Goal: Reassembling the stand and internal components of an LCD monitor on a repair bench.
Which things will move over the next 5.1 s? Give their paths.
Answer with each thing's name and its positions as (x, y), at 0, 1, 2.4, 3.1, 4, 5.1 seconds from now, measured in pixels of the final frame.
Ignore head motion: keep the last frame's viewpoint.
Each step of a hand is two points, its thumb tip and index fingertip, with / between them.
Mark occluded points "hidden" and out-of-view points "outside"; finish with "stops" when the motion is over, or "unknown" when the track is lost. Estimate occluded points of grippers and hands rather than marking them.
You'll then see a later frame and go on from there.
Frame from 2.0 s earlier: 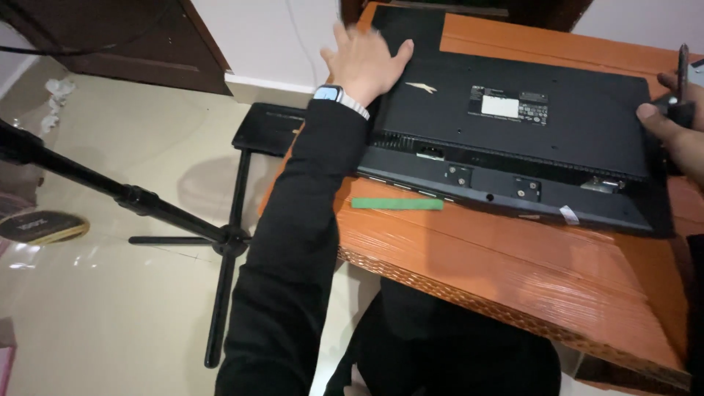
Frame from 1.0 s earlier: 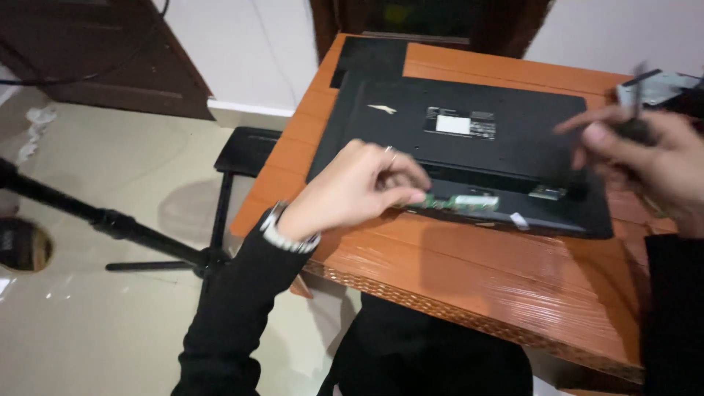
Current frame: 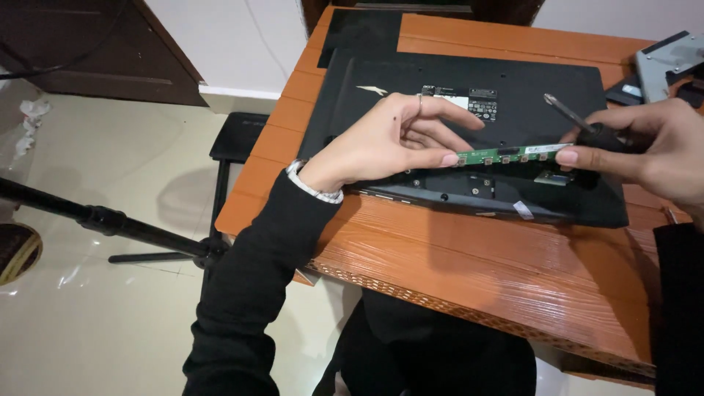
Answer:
narrow green circuit board: (508, 155) (511, 148) (507, 126) (486, 124) (480, 128) hidden
black-handled screwdriver: (590, 130) (588, 130) (583, 111) (562, 124) (552, 141) hidden
left hand: (460, 161)/(480, 128) (462, 153)/(466, 125) (464, 140)/(466, 112) (468, 134)/(465, 118) (473, 132)/(458, 119) (371, 60)/(428, 52)
right hand: (558, 156)/(562, 152) (564, 154)/(565, 147) (535, 129)/(555, 120) (519, 136)/(538, 129) (508, 143)/(542, 141) unknown

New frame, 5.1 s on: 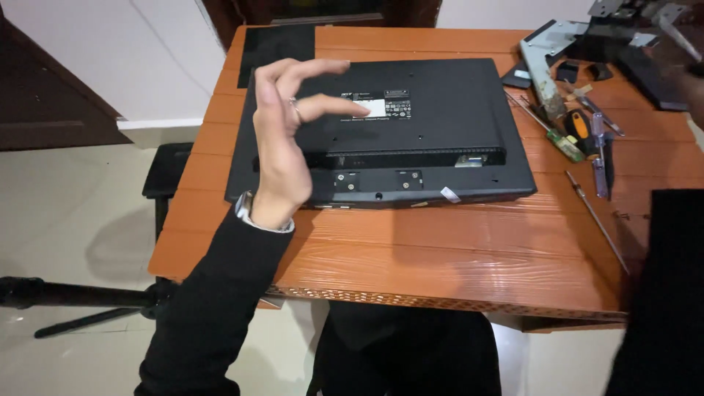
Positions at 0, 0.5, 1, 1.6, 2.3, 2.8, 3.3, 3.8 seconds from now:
black-handled screwdriver: hidden (679, 133) (405, 173) (556, 74) (538, 60) (537, 74) (597, 40) outside
left hand: (260, 88)/(324, 71) (287, 77)/(376, 109) (490, 213)/(511, 212) (415, 118)/(392, 118) (254, 53)/(232, 71) (256, 69)/(222, 63) (249, 70)/(232, 77) (215, 64)/(218, 67)

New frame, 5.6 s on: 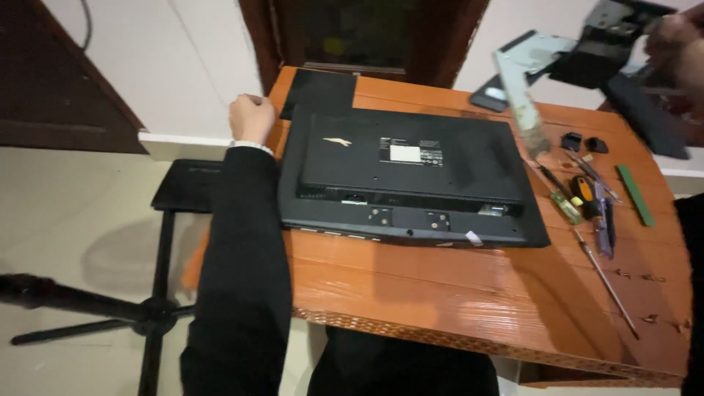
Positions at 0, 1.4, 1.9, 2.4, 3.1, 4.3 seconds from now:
black-handled screwdriver: hidden (519, 116) hidden hidden (504, 96) (494, 131)
V-shaped grey metal base plate: hidden (398, 182) (413, 190) (426, 197) (405, 191) (461, 197)
black monitor stand with hinge: hidden (448, 143) (458, 150) (465, 154) (433, 137) (428, 147)
left hand: (263, 101)/(264, 104) (378, 102)/(357, 137) (294, 212)/(279, 238) (356, 163)/(331, 183) (392, 136)/(376, 141) (384, 124)/(341, 136)

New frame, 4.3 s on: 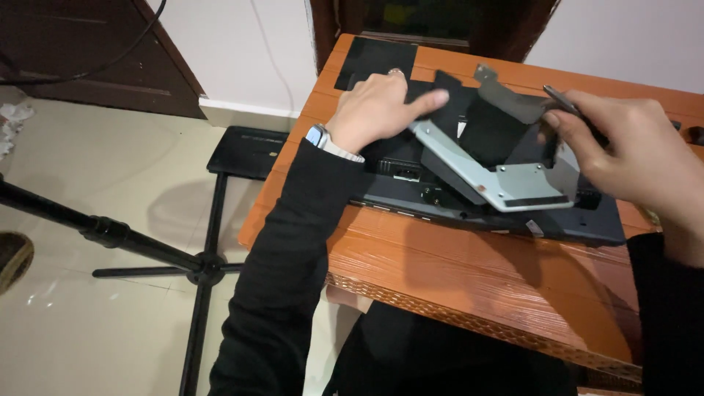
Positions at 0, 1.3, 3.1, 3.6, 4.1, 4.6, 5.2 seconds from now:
black-handled screwdriver: (576, 113) (637, 167) (699, 198) (703, 193) outside (701, 132) (684, 133)
V-shaped grey metal base plate: (528, 185) (553, 181) outside outside outside (611, 83) (586, 116)
black monitor stand with hinge: (497, 126) (514, 129) (515, 126) (509, 117) (498, 114) stops
left hand: (448, 99)/(398, 111) (449, 169)/(435, 130) (536, 124)/(463, 46) (519, 123)/(464, 42) (469, 128)/(455, 80) (453, 101)/(479, 66) (452, 89)/(470, 64)
right hand: (554, 118)/(549, 139) (583, 167)/(584, 175) outside unknown

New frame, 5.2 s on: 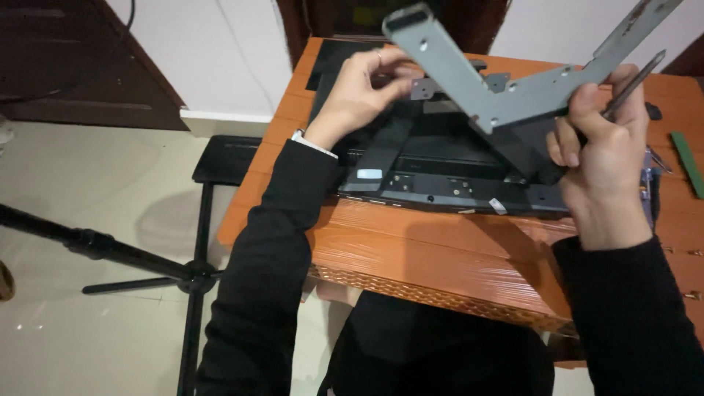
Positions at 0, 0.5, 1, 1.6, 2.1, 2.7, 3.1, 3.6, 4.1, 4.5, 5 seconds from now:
black-handled screwdriver: (612, 108) hidden hidden (436, 91) (569, 52) (550, 120) (533, 144) (535, 187) (531, 182) (608, 258) (587, 151)
V-shaped grey metal base plate: (528, 99) (583, 92) (492, 97) (465, 104) (462, 70) (467, 87) (481, 94) (544, 105) (548, 110) (465, 56) (458, 86)
black monitor stand with hinge: (445, 105) (440, 117) stops
left hand: (410, 83)/(424, 59) (332, 7)/(368, 4) (353, 41)/(395, 65) (421, 132)/(416, 117) (390, 120)/(383, 105) (406, 137)/(393, 130) (417, 146)/(407, 135) (465, 114)/(492, 68) (508, 133)/(511, 95) (426, 58)/(436, 39) (421, 73)/(442, 69)
right hand: (578, 83)/(599, 85) (605, 65)/(630, 44) (573, 61)/(514, 71) (513, 65)/(454, 76) (499, 86)/(523, 22) (512, 136)/(531, 119) (518, 154)/(539, 121) (519, 206)/(463, 194) (526, 209)/(456, 183) (553, 257)/(536, 240) (540, 158)/(551, 127)

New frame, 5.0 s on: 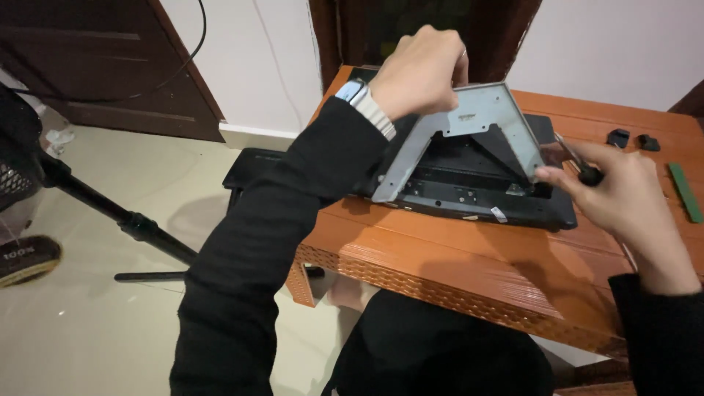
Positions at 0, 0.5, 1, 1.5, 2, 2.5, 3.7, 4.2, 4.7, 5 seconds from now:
black-handled screwdriver: (583, 167) (606, 126) (574, 136) (656, 82) (571, 160) (563, 190) (653, 138) (655, 88) (657, 42) (658, 15)
V-shaped grey metal base plate: (471, 108) (481, 77) (480, 19) (524, 10) (470, 59) (487, 81) (469, 101) (482, 108) (494, 122) (472, 97)
left hand: (439, 95)/(457, 93) (449, 74)/(462, 64) (462, 29)/(457, 13) (426, 6)/outside (414, 86)/(404, 48) (412, 124)/(404, 59) (424, 178)/(411, 128) (426, 154)/(437, 123) (440, 115)/(423, 90) (438, 61)/(428, 35)
right hand: (541, 172)/(552, 146) (559, 131)/(564, 128) (528, 142)/(533, 122) (623, 78)/(622, 75) (587, 118)/(586, 121) (523, 182)/(561, 146) (585, 139)/(610, 89) unknown

